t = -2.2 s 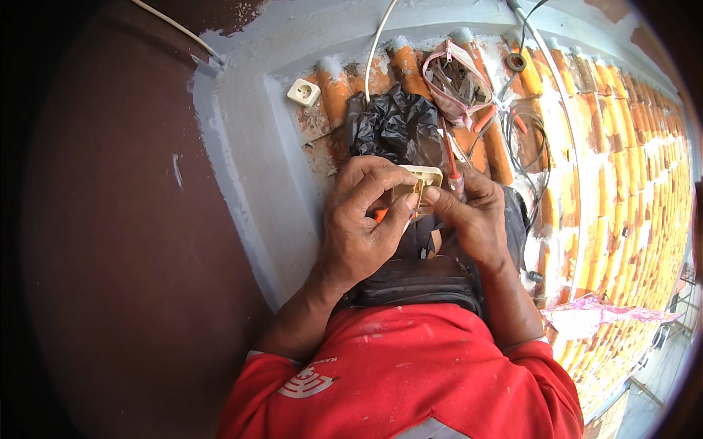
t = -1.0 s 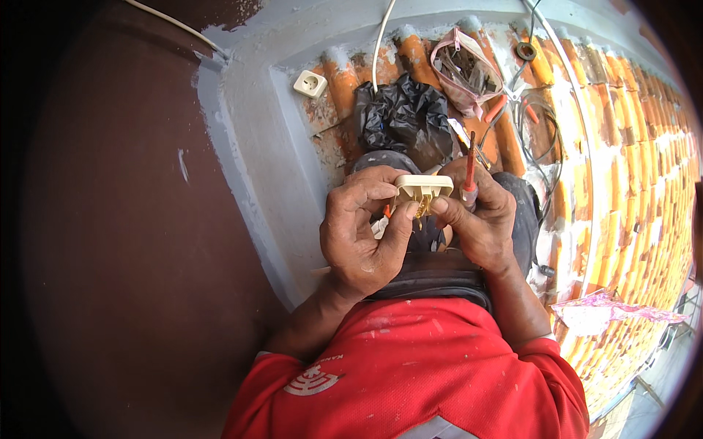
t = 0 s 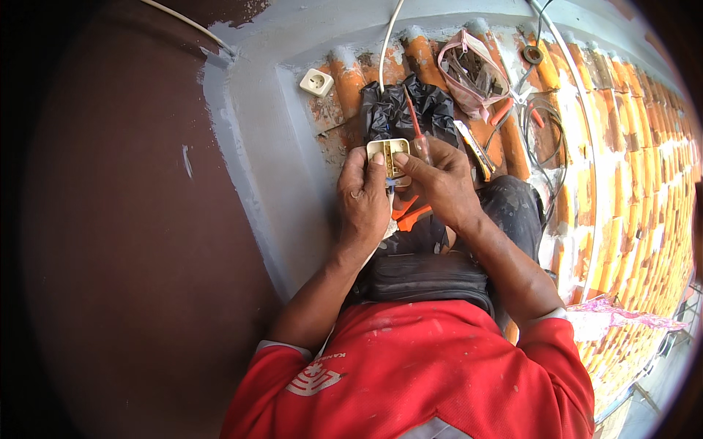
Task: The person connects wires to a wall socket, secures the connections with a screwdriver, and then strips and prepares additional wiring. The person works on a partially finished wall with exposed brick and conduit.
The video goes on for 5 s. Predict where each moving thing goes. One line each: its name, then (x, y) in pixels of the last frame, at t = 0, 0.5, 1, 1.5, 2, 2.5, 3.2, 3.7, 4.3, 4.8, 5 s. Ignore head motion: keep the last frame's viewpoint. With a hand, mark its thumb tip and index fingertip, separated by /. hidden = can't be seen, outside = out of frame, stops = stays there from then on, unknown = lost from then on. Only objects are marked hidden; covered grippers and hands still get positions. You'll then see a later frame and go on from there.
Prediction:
cream socket base with short white cable: (388, 158) (356, 154) (330, 156) (292, 156) (292, 152) (318, 152) (359, 156) (360, 126) (346, 128) (325, 115) (327, 125)
cream square socket cover: (316, 82) (316, 82) (316, 82) (313, 86) (314, 85) (366, 82) (438, 133) (389, 128) (370, 129) (356, 125) (364, 133)
red screwdriver with clear handle: (417, 131) (384, 122) (346, 120) (310, 76) (316, 73) (395, 62) (504, 138) (451, 135) (419, 129) (422, 129) (462, 145)
left hand: (375, 153)/(390, 154) (339, 142)/(357, 141) (316, 147)/(332, 152) (275, 152)/(293, 142) (268, 152)/(288, 136) (300, 150)/(301, 122) (376, 175)/(336, 119) (339, 137)/(355, 90) (333, 136)/(344, 93) (327, 150)/(301, 98) (339, 173)/(305, 104)
right hand: (398, 155)/(397, 162) (365, 144)/(368, 152) (332, 141)/(337, 150) (314, 102)/(323, 79) (318, 97)/(327, 77) (372, 96)/(384, 80) (438, 168)/(463, 122) (386, 173)/(430, 111) (374, 166)/(406, 108) (374, 166)/(394, 101) (376, 193)/(416, 111)

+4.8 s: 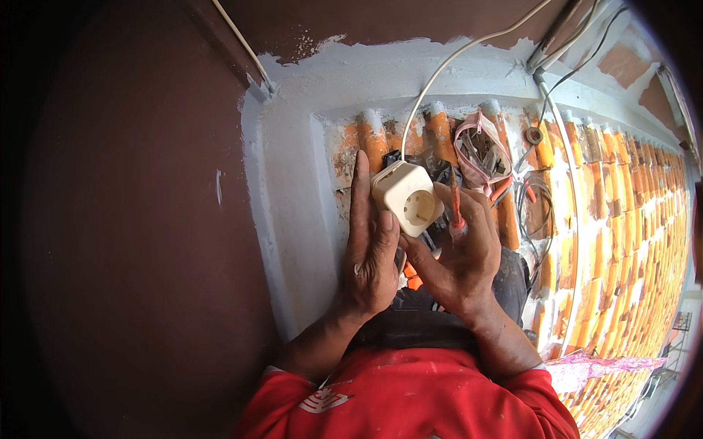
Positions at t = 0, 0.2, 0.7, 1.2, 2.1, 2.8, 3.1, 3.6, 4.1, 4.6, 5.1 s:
cream socket base with short white cable: (380, 182) (387, 194) (369, 196) (345, 188) (357, 185) (360, 195) (387, 206) (392, 207) (379, 203) (355, 200) (336, 201)
cream square socket cover: (411, 199) (412, 207) (427, 192) (412, 197) (382, 206) (393, 212) (414, 214) (415, 211) (391, 210) (367, 201) (336, 193)
red screwdriver with clear handle: (456, 209) (484, 225) (479, 181) (411, 213) (431, 202) (452, 208) (464, 199) (461, 201) (427, 209) (400, 190) (354, 164)
left hand: (381, 213)/(358, 160) (394, 236)/(367, 169) (343, 197)/(359, 155) (310, 184)/(336, 148) (327, 191)/(355, 152) (350, 217)/(357, 155) (391, 233)/(379, 158) (398, 233)/(382, 159) (371, 228)/(374, 158) (382, 206)/(370, 163) (318, 182)/(332, 157)
right hand: (409, 232)/(440, 183) (410, 255)/(453, 193) (463, 201)/(440, 167) (414, 233)/(424, 204) (381, 241)/(403, 198) (395, 253)/(408, 195) (418, 255)/(416, 193) (413, 251)/(415, 188) (390, 251)/(403, 191) (377, 232)/(392, 194) (343, 203)/(350, 195)

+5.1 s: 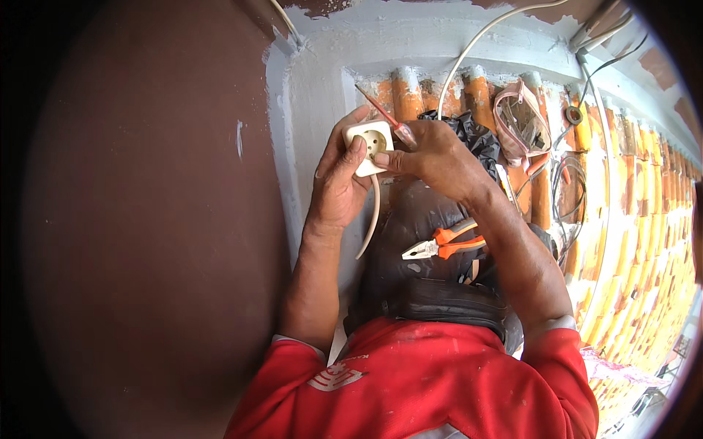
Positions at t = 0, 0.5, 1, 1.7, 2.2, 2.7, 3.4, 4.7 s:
cream socket base with short white cable: (368, 157) (328, 165) (322, 162) (313, 163) (313, 159) (320, 160) (328, 160) (316, 164)
cream square socket cover: (370, 147) (325, 156) (321, 155) (313, 156) (313, 153) (320, 153) (327, 153) (316, 158)
red screwdriver with clear handle: (390, 119) (427, 90) (499, 145) (430, 186) (455, 94) (536, 107) (635, 147) (623, 229)
black plastic bag: (468, 137) (468, 137) (468, 137) (504, 153) (511, 157) (498, 95) (531, 142) (583, 178)
left hand: (350, 136)/(366, 110) (305, 145)/(317, 137) (339, 154)/(321, 141) (325, 156)/(311, 138) (326, 154)/(311, 136) (334, 155)/(318, 136) (341, 157)/(324, 139) (331, 158)/(313, 140)
right hand: (376, 159)/(383, 152) (421, 106)/(427, 109) (482, 157)/(489, 140) (442, 199)/(447, 186) (465, 110)/(461, 109) (507, 2)/(504, 8) (601, 145)/(595, 135) (601, 212)/(601, 206)

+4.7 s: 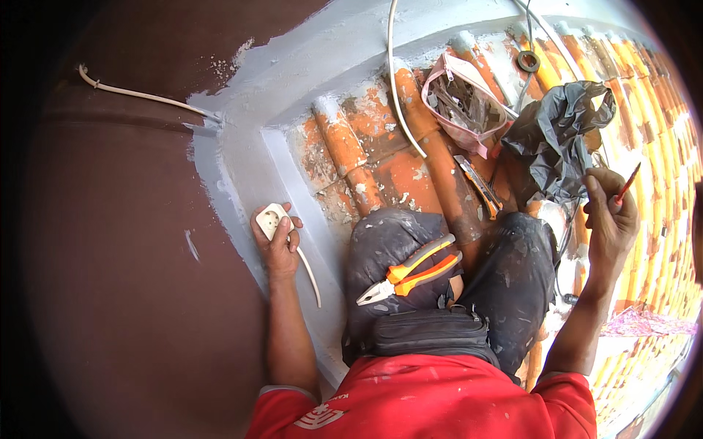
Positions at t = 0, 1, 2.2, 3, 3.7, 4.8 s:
cream socket base with short white cable: (276, 227) (284, 223) (301, 218) (343, 227) hidden (385, 224)
cream square socket cover: (274, 222) (281, 217) (298, 210) (346, 224) hidden (398, 221)
red screwdriver with clear handle: (624, 190) (360, 106) (369, 115) (342, 213) hidden (417, 252)
left hand: (286, 218)/(266, 206) (296, 215)/(276, 201) (317, 213)/(290, 193) (386, 237)/(348, 193) (383, 212)/(371, 167) (421, 239)/(405, 200)
right hand: (589, 178)/(588, 168) (365, 110)/(367, 107) (358, 139)/(364, 133) (362, 224)/(360, 216) (371, 217)/(379, 202) (451, 272)/(439, 262)

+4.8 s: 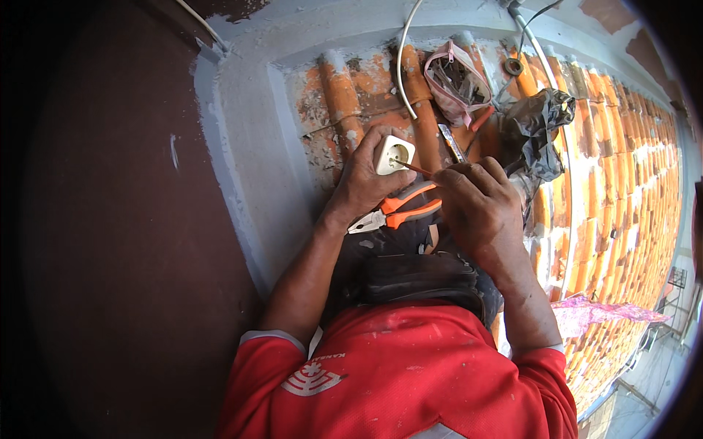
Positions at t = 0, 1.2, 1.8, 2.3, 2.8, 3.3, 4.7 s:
cream socket base with short white cable: (382, 157) (384, 162) (385, 162) (386, 162) (391, 165) (391, 166) (307, 62)
cream square socket cover: (395, 156) (397, 163) (397, 162) (398, 163) (402, 166) (403, 166) (300, 52)
red screwdriver with clear handle: (423, 171) (422, 176) (425, 173) (426, 173) (430, 176) (428, 180) (382, 145)
left hand: (415, 174)/(404, 139) (414, 180)/(406, 145) (413, 178)/(405, 145) (415, 177)/(408, 145) (417, 180)/(409, 148) (419, 181)/(413, 147) (326, 42)/(294, 40)
right hand: (451, 193)/(445, 178) (446, 194)/(449, 182) (447, 189)/(456, 180) (444, 188)/(455, 181) (443, 189)/(452, 183) (440, 192)/(450, 186) (368, 175)/(383, 174)

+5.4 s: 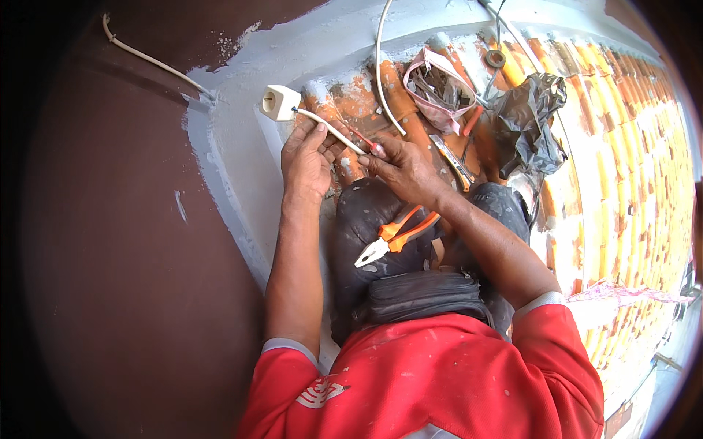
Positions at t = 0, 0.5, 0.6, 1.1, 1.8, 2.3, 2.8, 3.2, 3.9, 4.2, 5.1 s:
cream socket base with short white cable: (290, 105) (277, 89) (277, 89) (285, 81) stops
cream square socket cover: (279, 103) (269, 85) (268, 85) (279, 75) stops
red screwdriver with clear handle: (367, 143) (379, 161) (381, 164) (390, 178) stops
yellow utility knife: (451, 161) (451, 161) (451, 161) (441, 156) (456, 159) (325, 116) (308, 116) (311, 118) (314, 120) hidden hidden
left hand: (319, 122)/(322, 115) (305, 105)/(307, 102) (305, 104)/(306, 100) (313, 101)/(316, 96) (319, 102)/(322, 97) (315, 104)/(316, 95) stops
right hand: (362, 164)/(368, 161) (394, 174)/(396, 173) (392, 171)/(400, 168) (446, 160)/(455, 154) (458, 156)/(462, 149) (351, 122)/(357, 120) (332, 116)/(342, 120) (337, 121)/(344, 123) (340, 123)/(349, 125) (343, 126)/(351, 127) (351, 135)/(358, 136)

